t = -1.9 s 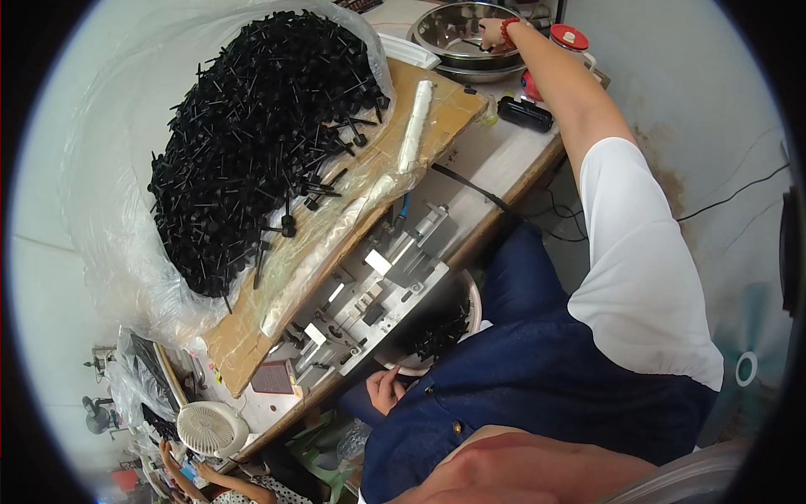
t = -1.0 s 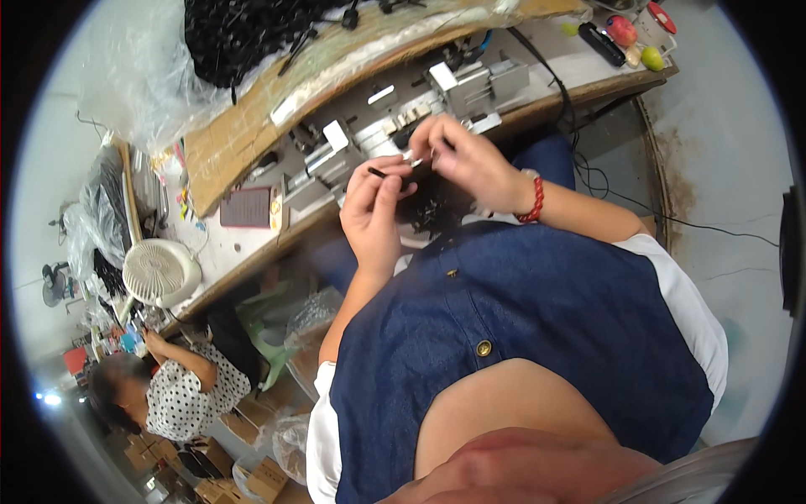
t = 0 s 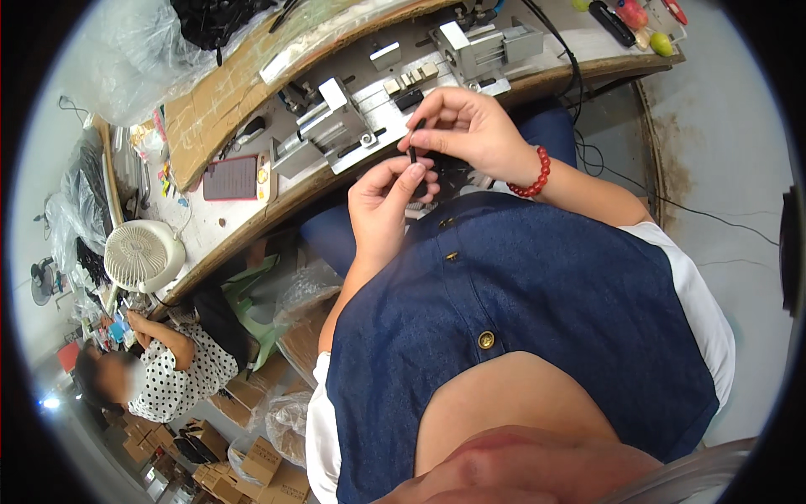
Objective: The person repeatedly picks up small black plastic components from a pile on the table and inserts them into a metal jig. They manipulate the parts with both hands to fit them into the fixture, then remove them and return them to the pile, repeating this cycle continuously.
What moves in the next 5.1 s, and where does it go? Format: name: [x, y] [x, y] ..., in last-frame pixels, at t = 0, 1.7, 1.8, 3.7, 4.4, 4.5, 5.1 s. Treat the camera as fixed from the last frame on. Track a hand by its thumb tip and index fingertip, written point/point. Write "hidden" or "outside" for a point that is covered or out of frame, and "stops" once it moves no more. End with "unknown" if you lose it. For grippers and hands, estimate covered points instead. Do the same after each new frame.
black plastic pump part: hidden hidden hidden hidden [417, 84] [415, 89] [416, 111]
black plastic pump part: hidden hidden hidden hidden [255, 11] [255, 11] [273, 11]
left hand: [415, 169]/[423, 162] [424, 133]/[417, 115] [423, 129]/[417, 110] [420, 118]/[413, 99] [282, 4]/outside [276, 4]/outside [271, 2]/outside
right hand: [416, 138]/[407, 126] outside outside outside [439, 102]/[428, 87] [438, 108]/[426, 95] [407, 73]/[402, 59]

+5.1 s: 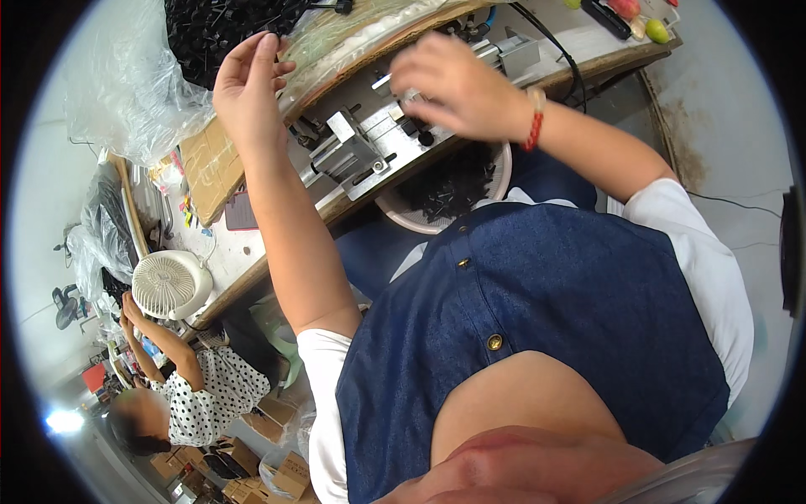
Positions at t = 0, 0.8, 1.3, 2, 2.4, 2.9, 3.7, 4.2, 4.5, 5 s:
black plastic pump part: [272, 50] [414, 118] [422, 136] hidden hidden hidden hidden hidden hidden hidden
black plastic pump part: hidden hidden [422, 101] [402, 110] hidden hidden hidden hidden hidden hidden
black plastic pump part: hidden hidden hidden [288, 34] [343, 77] [409, 113] hidden hidden hidden hidden
black plastic pump part: hidden hidden hidden hidden hidden [280, 63] [268, 74] [409, 118] [413, 115] hidden
left hand: [269, 40]/[268, 35] [428, 138]/[424, 123] [381, 99]/[373, 72] [302, 32]/[283, 31] [363, 99]/[354, 81] [424, 139]/[421, 121] [275, 76]/[276, 59] [424, 144]/[417, 128] [429, 139]/[423, 120] [338, 18]/[324, 2]
right hand: [411, 98]/[404, 84] outside [446, 116]/[431, 104] [431, 142]/[422, 128] outside outside [431, 138]/[422, 127] outside outside [441, 143]/[431, 132]

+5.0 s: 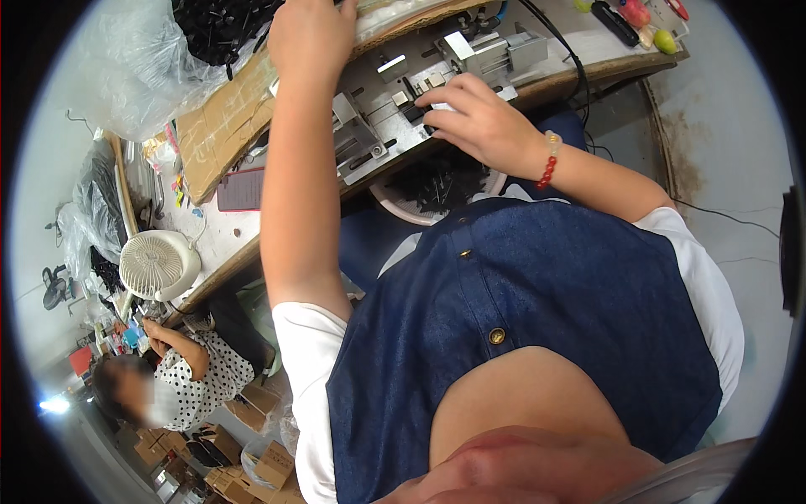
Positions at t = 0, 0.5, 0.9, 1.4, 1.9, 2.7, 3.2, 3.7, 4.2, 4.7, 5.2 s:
black plastic pump part: hidden [313, 2] [412, 107] [421, 119] hidden hidden hidden hidden hidden hidden hidden
black plastic pump part: hidden hidden hidden [423, 30] [413, 95] hidden hidden hidden hidden hidden hidden
black plastic pump part: hidden hidden hidden hidden hidden hidden hidden [288, 22] [258, 39] [418, 106] [408, 95]
left hand: [349, 0]/outside [310, 3]/outside [422, 132]/[422, 114] [405, 104]/[402, 82] [298, 2]/outside [287, 7]/[280, 6] [279, 47]/[273, 50] [284, 25]/[282, 29] [274, 33]/[266, 15] [431, 136]/[427, 119] [430, 126]/[424, 101]
right hand: [442, 131]/[433, 120] [418, 101]/[414, 79] outside [431, 36]/[411, 20] [440, 125]/[426, 114] outside outside outside outside outside [461, 74]/[445, 40]

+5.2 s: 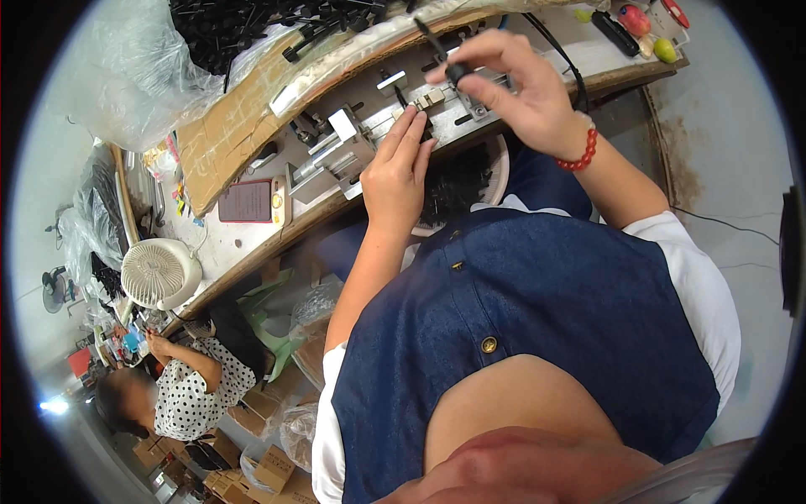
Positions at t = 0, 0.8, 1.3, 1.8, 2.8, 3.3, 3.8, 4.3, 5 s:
black plastic pump part: [447, 60] [409, 111] hidden hidden hidden hidden hidden hidden hidden
black plastic pump part: hidden [270, 53] [230, 47] [414, 123] hidden hidden hidden hidden hidden
black plastic pump part: hidden hidden hidden hidden [408, 111] [419, 143] hidden hidden hidden
black plastic pump part: hidden hidden hidden hidden [315, 27] [358, 84] [413, 116] [424, 144] hidden
left hand: [432, 141]/[426, 116] [282, 52]/[281, 41] [219, 47]/[225, 38] [425, 147]/[419, 129] [335, 27]/[303, 27] [373, 108]/[365, 84] [430, 143]/[430, 123] [400, 91]/[401, 71] [313, 35]/[302, 22]
right hand: [464, 94]/[449, 60] [432, 136]/[422, 125] outside outside [441, 142]/[426, 131] [417, 8]/outside outside outside [436, 140]/[428, 130]

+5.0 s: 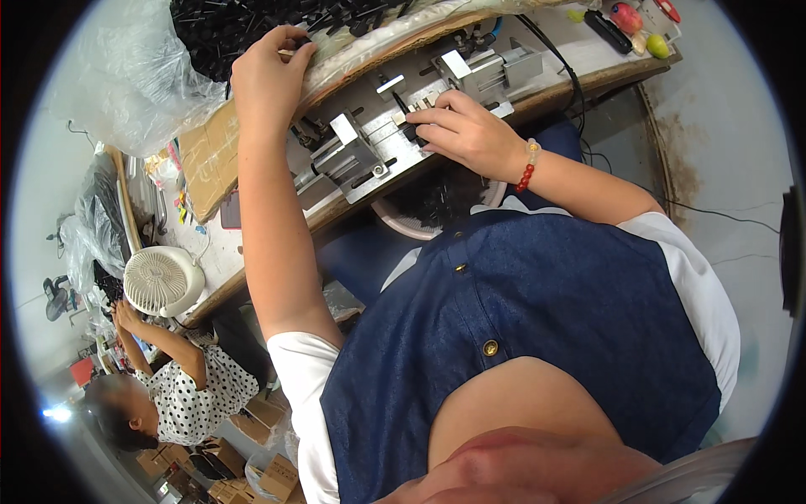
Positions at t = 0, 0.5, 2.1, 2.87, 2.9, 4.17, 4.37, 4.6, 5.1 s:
black plastic pump part: [407, 115] [421, 150] hidden hidden hidden hidden hidden hidden hidden
black plastic pump part: [291, 50] [397, 125] hidden hidden hidden hidden hidden hidden hidden
black plastic pump part: hidden hidden [274, 60] [407, 113] [422, 132] hidden hidden hidden hidden
black plastic pump part: hidden hidden hidden [400, 18] [410, 36] hidden hidden hidden hidden
black plastic pump part: hidden hidden hidden hidden hidden [409, 115] [420, 148] hidden hidden
black plastic pump part: hidden hidden hidden hidden hidden hidden [380, 15] [417, 117] hidden
black plastic pump part: hidden hidden hidden hidden hidden hidden hidden [314, 29] [258, 56]
left hand: [311, 43]/[300, 30] [406, 141]/[400, 121] [275, 64]/[272, 56] [424, 144]/[418, 120] [418, 139]/[412, 114] [427, 147]/[426, 128] [371, 101]/[382, 74] [309, 35]/[319, 17] [268, 58]/[264, 49]
right hand: [435, 144]/[427, 133] [379, 16]/[379, 8] [404, 85]/[401, 60] [406, 26]/[393, 16] [417, 49]/[404, 35] [351, 16]/[361, 8] [398, 12]/[394, 14] [439, 138]/[427, 125] [411, 126]/[414, 105]

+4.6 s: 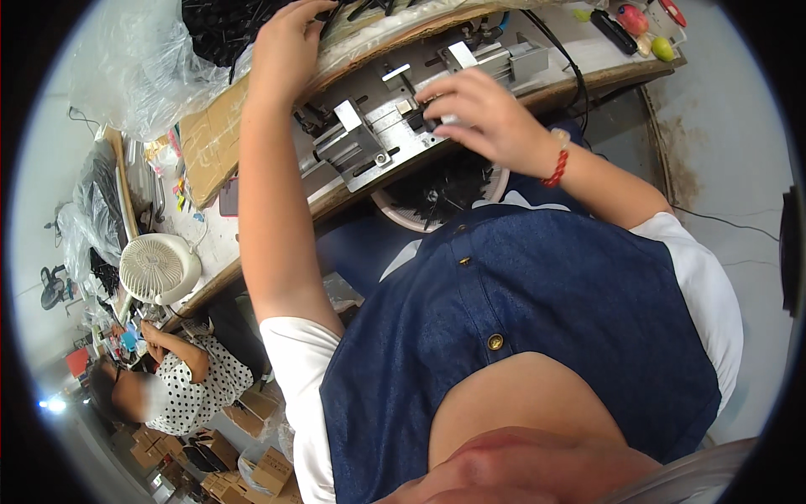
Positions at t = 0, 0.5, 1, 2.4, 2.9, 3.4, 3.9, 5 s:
black plastic pump part: [322, 16] [266, 39] [416, 112] hidden hidden hidden hidden hidden
black plastic pump part: hidden hidden hidden [285, 50] [413, 126] [412, 107] hidden hidden
left hand: [317, 22]/[328, 5] [276, 41]/[272, 34] [428, 139]/[427, 122] [279, 22]/[265, 6] [421, 143]/[417, 122] [428, 136]/[424, 115] [321, 46]/[320, 29] [430, 136]/[427, 120]
right hand: [441, 127]/[430, 113] [414, 114]/[418, 94] outside [381, 11]/outside outside outside [445, 139]/[433, 124] outside

